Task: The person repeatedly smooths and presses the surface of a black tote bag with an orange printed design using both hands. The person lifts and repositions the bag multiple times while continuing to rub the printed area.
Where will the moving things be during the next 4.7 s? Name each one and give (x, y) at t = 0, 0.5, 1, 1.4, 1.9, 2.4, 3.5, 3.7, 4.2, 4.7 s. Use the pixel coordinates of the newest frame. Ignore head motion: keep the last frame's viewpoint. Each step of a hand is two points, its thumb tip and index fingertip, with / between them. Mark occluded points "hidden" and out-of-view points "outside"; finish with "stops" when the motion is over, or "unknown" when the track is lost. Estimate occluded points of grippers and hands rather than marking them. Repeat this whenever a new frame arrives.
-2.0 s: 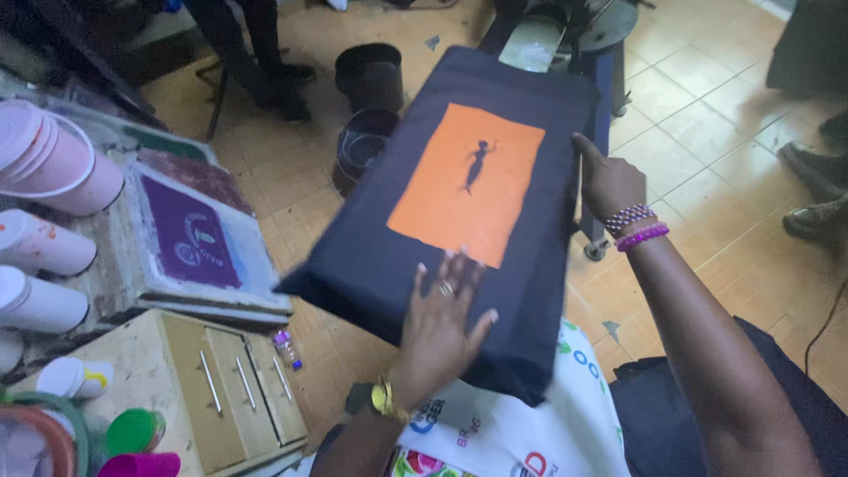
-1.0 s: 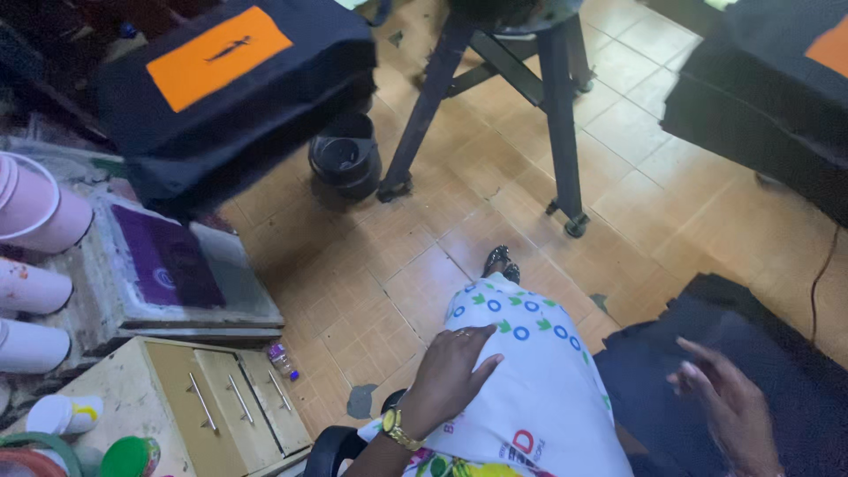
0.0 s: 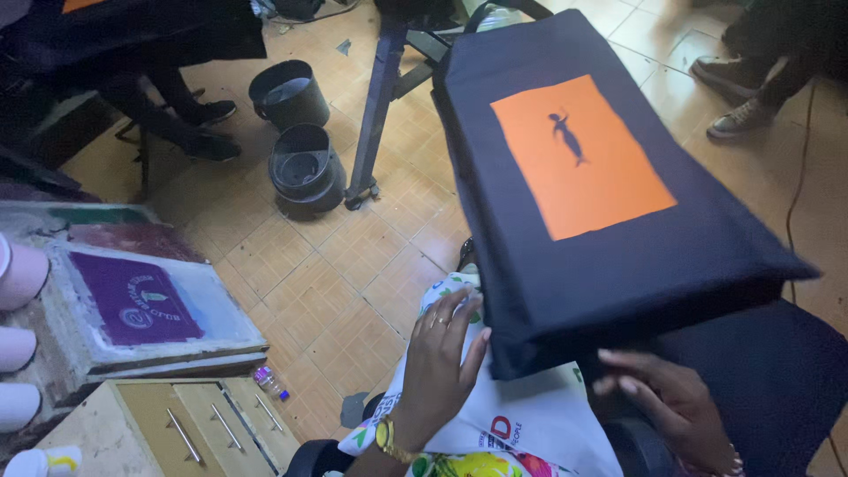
black tote bag with orange print: (590, 192) (490, 202) (481, 192) (479, 196) (475, 197) (489, 198) (493, 194) stops
left hand: (490, 333)/(484, 299) (466, 232)/(446, 184) (471, 301)/(486, 250) (464, 276)/(461, 222) (447, 287)/(438, 233) (381, 268)/(377, 277) (349, 257)/(355, 279) (350, 258)/(356, 278) (369, 265)/(368, 287) (373, 230)/(372, 250)
right hand: (621, 381)/(600, 354) (536, 297)/(545, 254) (503, 276)/(492, 230) (496, 287)/(490, 234) (497, 320)/(484, 265) (620, 238)/(610, 226) (642, 229)/(634, 204) (641, 230)/(634, 204) (624, 248)/(613, 233) (622, 200)/(601, 204)

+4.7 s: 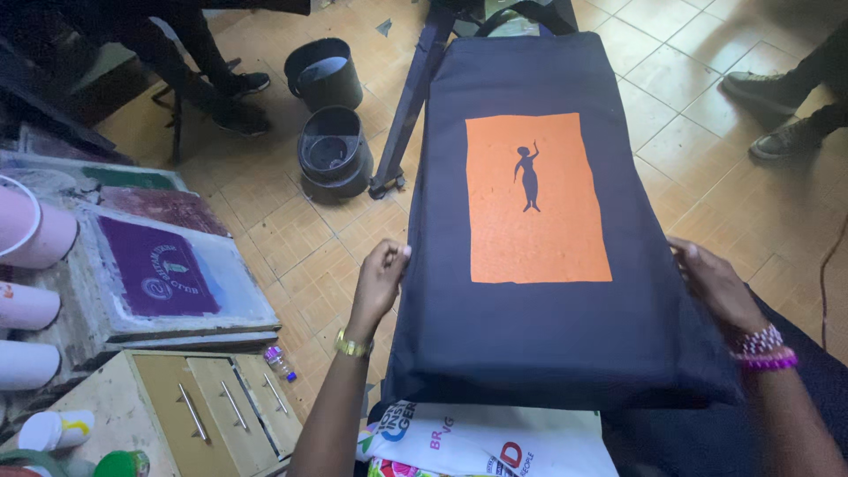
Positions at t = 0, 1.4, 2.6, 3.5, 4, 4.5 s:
black tote bag with orange print: (539, 219) (535, 209) (542, 201) (536, 192) (531, 196) (513, 202)
left hand: (407, 246)/(403, 265) (518, 179)/(513, 134) (511, 184)/(507, 143) (517, 333)/(513, 288) (510, 333)/(506, 288) (496, 332)/(494, 278)
right hand: (685, 245)/(656, 242) (536, 172)/(522, 137) (602, 95)/(598, 94) (623, 123)/(624, 113) (621, 124)/(620, 116) (544, 256)/(549, 199)

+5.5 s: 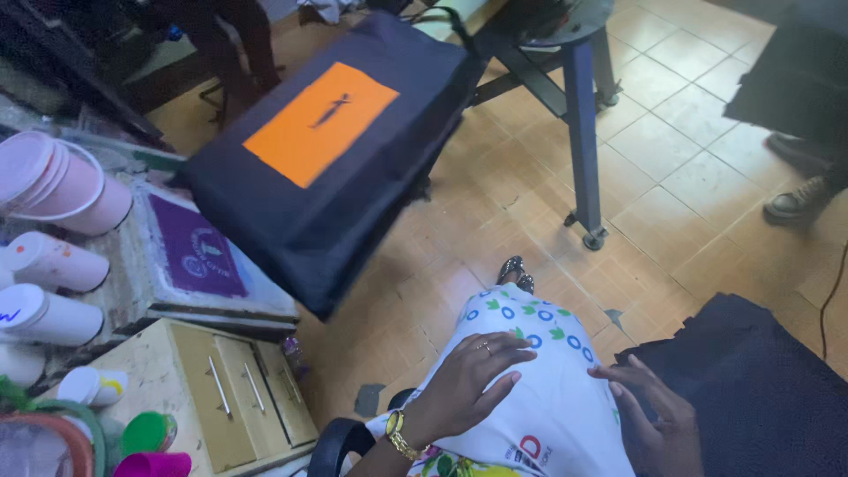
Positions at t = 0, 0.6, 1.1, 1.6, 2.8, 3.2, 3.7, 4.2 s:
black tote bag with orange print: (802, 73) (802, 73) (802, 73) (576, 216) (555, 201) stops
left hand: (518, 376)/(534, 357) (541, 373)/(552, 343) (550, 346)/(562, 340) (532, 317)/(521, 261) (525, 314)/(515, 261) (518, 309)/(515, 260) (513, 310)/(512, 256) (513, 306)/(513, 253)
right hand: (615, 386)/(597, 377) (650, 395)/(639, 388) (676, 395)/(666, 387) (640, 369)/(629, 358) (536, 309)/(557, 251) (536, 301)/(547, 250) (525, 310)/(534, 261) (585, 285)/(614, 243)

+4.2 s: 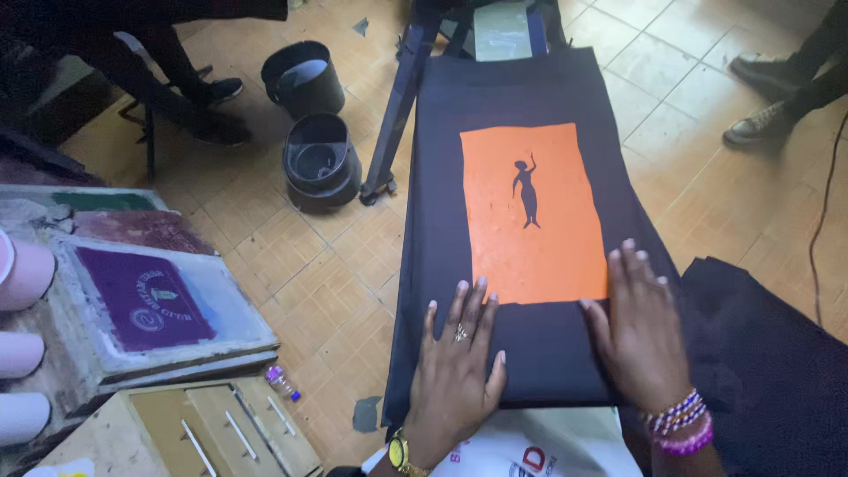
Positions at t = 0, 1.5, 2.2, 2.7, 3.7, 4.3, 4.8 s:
black tote bag with orange print: (533, 232) (532, 244) (529, 233) (532, 227) (533, 231) (531, 236) (532, 252)
left hand: (503, 356)/(495, 296) (492, 352)/(483, 297) (499, 284)/(494, 229) (497, 342)/(490, 282) (506, 357)/(488, 305) (509, 359)/(488, 303) (503, 365)/(486, 314)
right hand: (576, 311)/(601, 261) (567, 323)/(548, 267) (611, 120)/(610, 124) (608, 129)/(604, 132) (515, 133)/(515, 135) (521, 134)/(520, 124) (542, 319)/(528, 263)

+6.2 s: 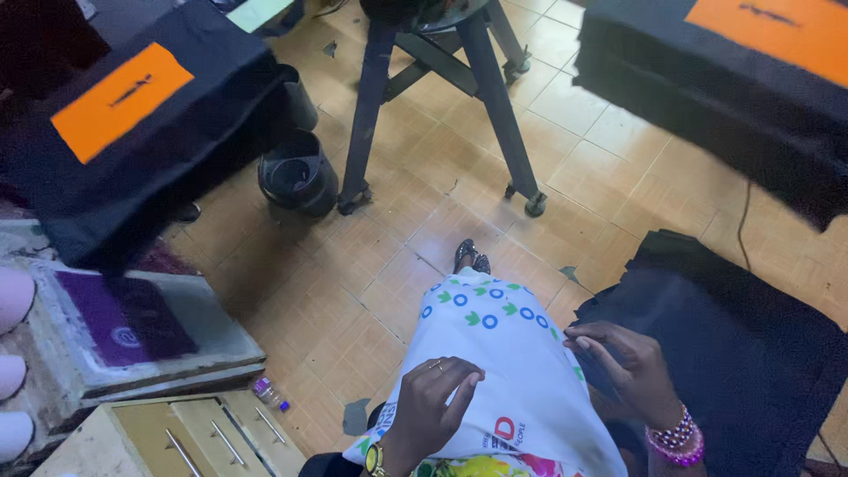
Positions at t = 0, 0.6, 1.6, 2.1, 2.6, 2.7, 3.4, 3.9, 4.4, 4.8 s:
black tote bag with orange print: (742, 73) (742, 73) (467, 203) (464, 203) (460, 203) (460, 203) (460, 202) (467, 202) (462, 201) (455, 202)
left hand: (473, 374)/(481, 376) (471, 342)/(465, 314) (326, 259)/(329, 273) (333, 269)/(335, 282) (329, 316)/(334, 332) (324, 316)/(332, 330) (316, 318)/(324, 330) (340, 319)/(344, 333) (343, 314)/(338, 296) (450, 303)/(442, 256)
right hand: (582, 341)/(571, 337) (747, 289)/(721, 293) (648, 257)/(651, 267) (633, 275)/(632, 282) (621, 293)/(650, 313) (624, 292)/(655, 313) (627, 289)/(638, 314) (637, 288)/(648, 317) (609, 287)/(619, 266) (483, 324)/(469, 272)

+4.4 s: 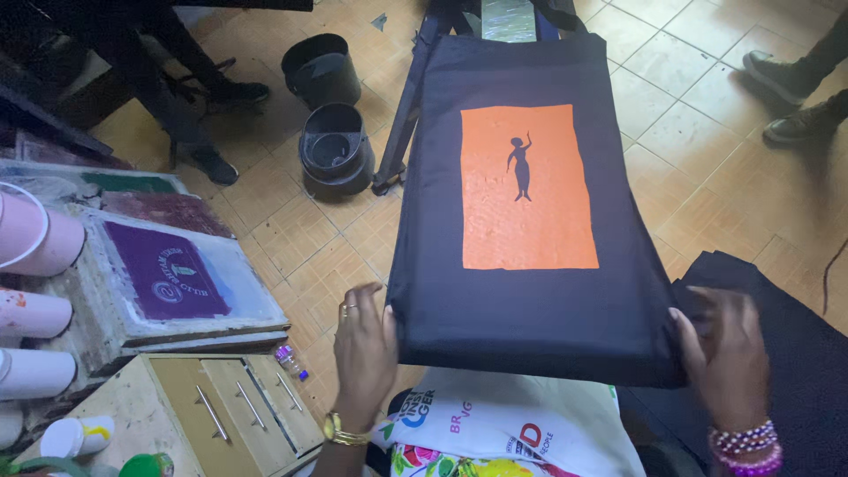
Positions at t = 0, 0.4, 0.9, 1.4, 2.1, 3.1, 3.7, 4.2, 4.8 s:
black tote bag with orange print: (527, 208) (523, 210) (517, 202) (511, 210) (506, 208) (498, 206) (493, 207) (498, 195) (501, 199)
left hand: (387, 309)/(383, 290) (501, 314)/(499, 264) (488, 297)/(479, 248) (511, 338)/(514, 287) (483, 358)/(481, 309) (394, 290)/(383, 250) (375, 221)/(378, 234) (344, 211)/(349, 227) (344, 214)/(351, 228)
right hand: (672, 317)/(686, 296) (533, 339)/(524, 283) (522, 312)/(538, 245) (524, 291)/(527, 231) (502, 277)/(493, 214) (513, 301)/(514, 246) (601, 248)/(603, 264) (666, 244)/(673, 260) (671, 246)/(676, 262)

